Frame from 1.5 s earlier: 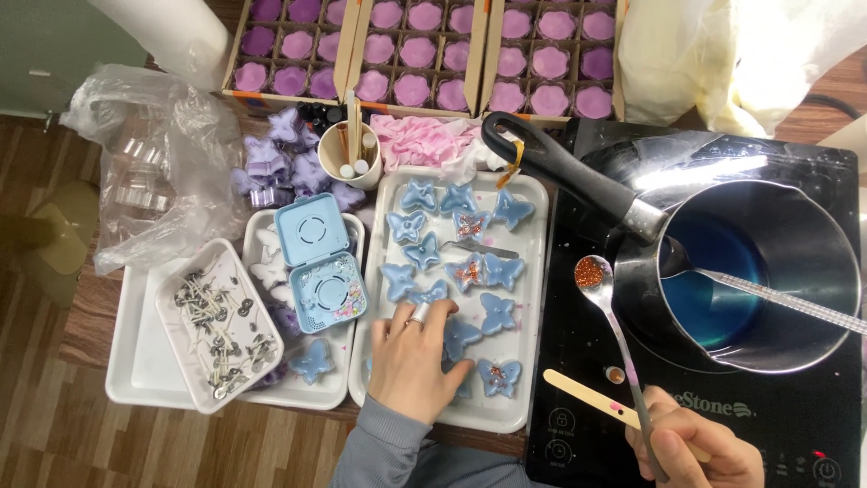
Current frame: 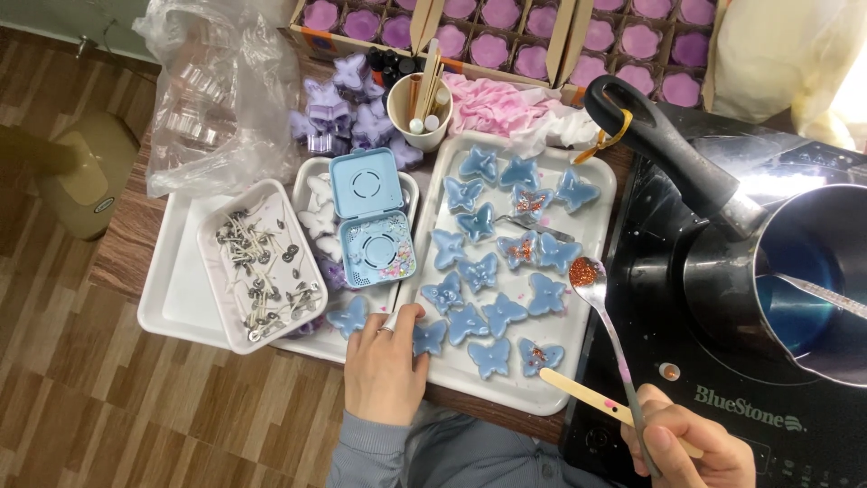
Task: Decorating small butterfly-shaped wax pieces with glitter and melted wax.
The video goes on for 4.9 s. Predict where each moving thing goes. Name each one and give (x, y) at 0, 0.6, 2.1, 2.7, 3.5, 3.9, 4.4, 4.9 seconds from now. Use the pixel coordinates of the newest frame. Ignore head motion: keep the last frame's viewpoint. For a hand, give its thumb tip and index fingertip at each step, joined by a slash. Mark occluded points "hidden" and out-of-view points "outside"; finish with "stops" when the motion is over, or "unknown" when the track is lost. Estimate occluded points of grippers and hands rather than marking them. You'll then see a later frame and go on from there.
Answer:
long metal spoon with orange glitter: (618, 351) (635, 354) (721, 380) (701, 413) (704, 423) (692, 417) (694, 403) (692, 404)
wooden popsicle stick: (616, 411) (629, 416) (716, 447) outside (757, 471) (788, 442) (747, 425) (724, 417)
blue wax butterfly: (428, 336) (460, 333) (632, 327) stops
left hand: (423, 355)/(419, 310) (453, 358)/(442, 313) (614, 391)/(609, 380) (746, 473)/(744, 472) (722, 448)/(717, 487) (709, 439)/(701, 477) (711, 422)/(705, 461) (707, 421)/(705, 462)
right hand: (654, 419)/(644, 446) (676, 432)/(660, 463) (762, 467)/outside outside outside outside/(798, 472) (767, 448)/(769, 424) (756, 442)/(752, 422)

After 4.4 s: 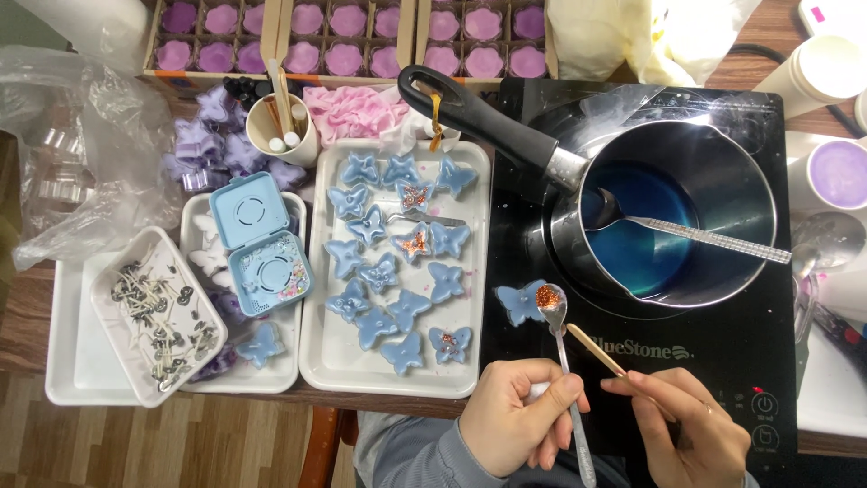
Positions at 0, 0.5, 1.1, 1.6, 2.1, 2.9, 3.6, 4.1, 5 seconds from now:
long metal spoon with orange glitter: (564, 363) (564, 364) (566, 370) (566, 373) (567, 377) (562, 377) (533, 365) (530, 356) (541, 367)
wooden popsicle stick: (620, 371) (604, 368) (606, 370) (614, 374) (613, 378) (610, 380) (572, 364) (574, 358) (590, 370)
left hand: (576, 378)/(579, 415) (575, 377)/(580, 415) (577, 386)/(579, 422) (578, 392)/(580, 429) (578, 400)/(582, 434) (573, 397)/(576, 432) (544, 380)/(545, 415) (540, 367)/(544, 403) (553, 384)/(558, 418)
right hand: (640, 389)/(635, 367) (633, 385)/(624, 368) (639, 386)/(629, 371) (652, 387)/(641, 374) (652, 388)/(640, 376) (647, 391)/(637, 382) (608, 376)/(599, 368) (611, 370)/(600, 361) (627, 380)/(619, 371)

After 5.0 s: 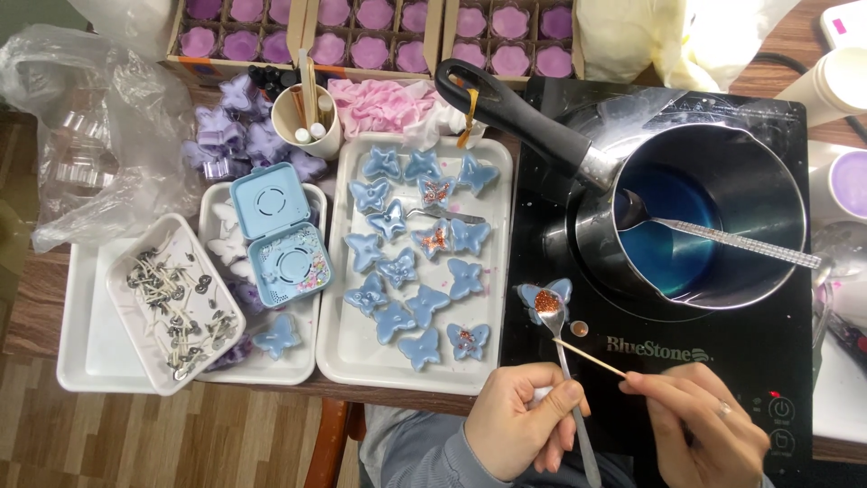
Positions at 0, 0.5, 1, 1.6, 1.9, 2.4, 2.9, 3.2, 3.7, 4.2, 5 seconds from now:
long metal spoon with orange glitter: (564, 366) (570, 370) (573, 373) (575, 375) (583, 376) (588, 369) (587, 358) (588, 356) (588, 357) (586, 364) (577, 376)
wooden popsicle stick: (614, 370) (618, 373) (623, 375) (629, 378) (631, 376) (636, 371) (639, 370) (642, 371) (641, 370) (638, 373) (626, 382)
left hand: (576, 383)/(580, 417) (582, 386)/(586, 420) (585, 391)/(590, 423) (585, 392)/(593, 422) (594, 397)/(599, 429) (598, 387)/(601, 419) (598, 370)/(601, 404) (598, 368)/(601, 399) (599, 369)/(601, 400) (597, 376)/(598, 409) (586, 397)/(589, 427)
right hand: (651, 381)/(643, 372) (655, 384)/(645, 377) (666, 387)/(652, 376) (674, 388)/(659, 377) (678, 389)/(660, 378) (680, 385)/(667, 374) (681, 382)/(669, 374) (688, 381)/(673, 372) (687, 381)/(674, 372) (683, 385)/(668, 374) (666, 392)/(656, 381)

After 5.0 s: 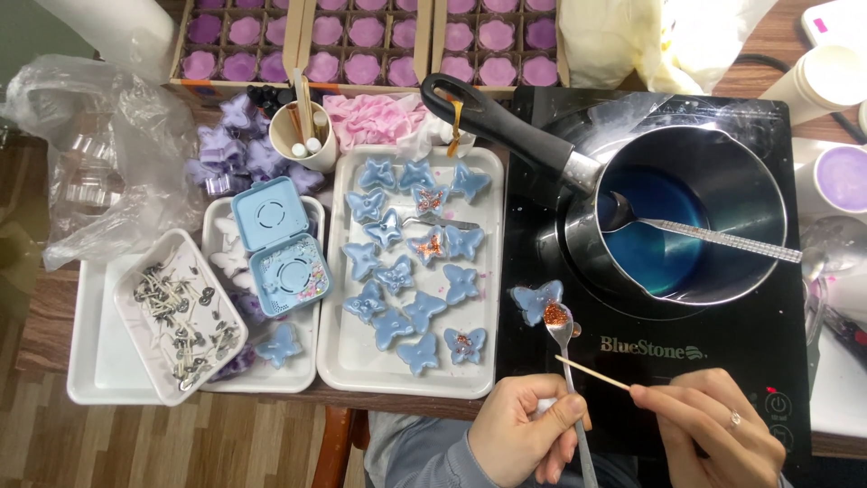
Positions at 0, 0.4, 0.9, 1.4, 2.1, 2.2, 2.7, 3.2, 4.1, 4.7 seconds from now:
wooden popsicle stick: (618, 384) (615, 386) (626, 380) (628, 383) (627, 381) (631, 383) (631, 388) (610, 397) (619, 402) (620, 402)
left hand: (578, 399)/(582, 429) (576, 397)/(577, 428) (588, 396)/(590, 428) (590, 400)/(592, 429) (586, 385)/(586, 418) (589, 384)/(589, 415) (577, 396)/(576, 428) (566, 397)/(568, 427) stops
right hand: (657, 392)/(647, 381) (651, 392)/(645, 384) (669, 391)/(654, 379) (669, 394)/(658, 380) (669, 391)/(656, 381) (671, 392)/(661, 383) (662, 397)/(660, 387) (643, 403)/(637, 397) (648, 407)/(646, 402) (650, 407)/(646, 404)

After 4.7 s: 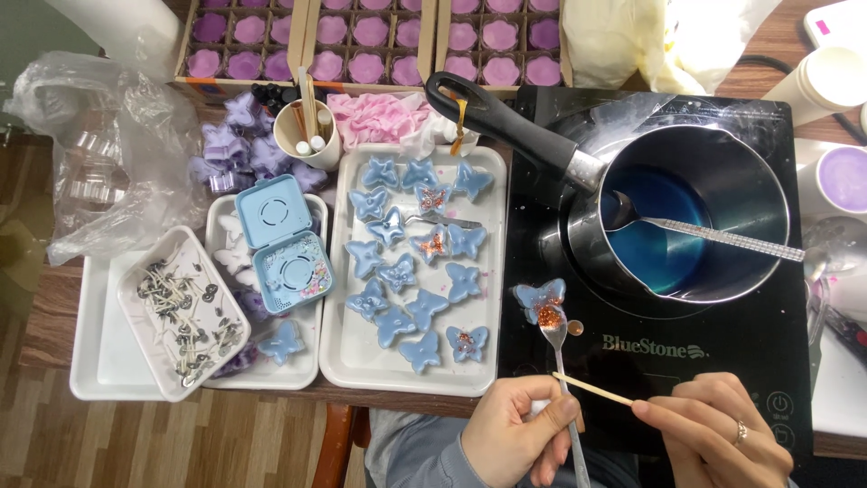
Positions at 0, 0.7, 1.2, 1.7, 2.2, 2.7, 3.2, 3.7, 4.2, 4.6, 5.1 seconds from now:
long metal spoon with orange glitter: (562, 380) (555, 362) (567, 370) (580, 361) (584, 364) (566, 376) (552, 366) (549, 365) (554, 375) (565, 378) (572, 380)
wooden popsicle stick: (622, 400) (610, 385) (624, 383) (632, 373) (636, 378) (620, 391) (604, 380) (610, 383) (612, 391) (620, 393) (683, 377)
left hand: (572, 399)/(574, 430) (564, 374)/(565, 404) (578, 385)/(577, 418) (590, 375)/(591, 404) (592, 377)/(593, 411) (575, 394)/(574, 426) (561, 382)/(560, 411) (559, 381)/(557, 411) (563, 392)/(558, 422) (576, 396)/(573, 426) (584, 403)/(579, 435)
right hand: (652, 404)/(649, 401) (645, 391)/(634, 381) (658, 390)/(652, 384) (674, 385)/(661, 373) (678, 389)/(665, 381) (654, 396)/(646, 389) (644, 393)/(625, 379) (645, 395)/(633, 383) (650, 400)/(635, 391) (657, 401)/(641, 393) (714, 403)/(695, 399)

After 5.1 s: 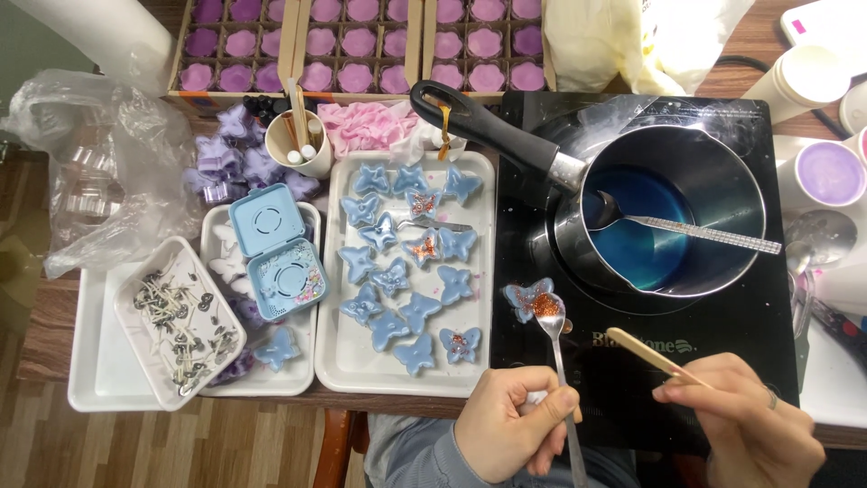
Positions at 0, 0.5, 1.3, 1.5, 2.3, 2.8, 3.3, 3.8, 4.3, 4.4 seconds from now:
long metal spoon with orange glitter: (559, 370) (573, 349) (599, 349) (621, 340) (583, 350) (475, 365) (420, 359) stops
wooden popsicle stick: (667, 365) (633, 362) (657, 364) (682, 362) (640, 364) (523, 367) (462, 353) stops
blue wax butterfly: (528, 298) (528, 298) (528, 298) (528, 298) (473, 307) (391, 357) (358, 368) (358, 360) stops
left hand: (571, 392)/(568, 424) (593, 370)/(595, 404) (599, 397)/(595, 400) (530, 354)/(497, 315) (479, 347)/(434, 292) (392, 389)/(349, 348) (355, 392)/(326, 361) (360, 381)/(334, 354) (369, 376)/(338, 344) (374, 375)/(342, 345)
right hand: (697, 388)/(678, 385) (621, 417)/(634, 387) (638, 417)/(668, 401) (663, 416)/(691, 409) (624, 416)/(651, 405) (521, 420)/(535, 405) (460, 408)/(472, 390) (460, 405)/(471, 388) stops

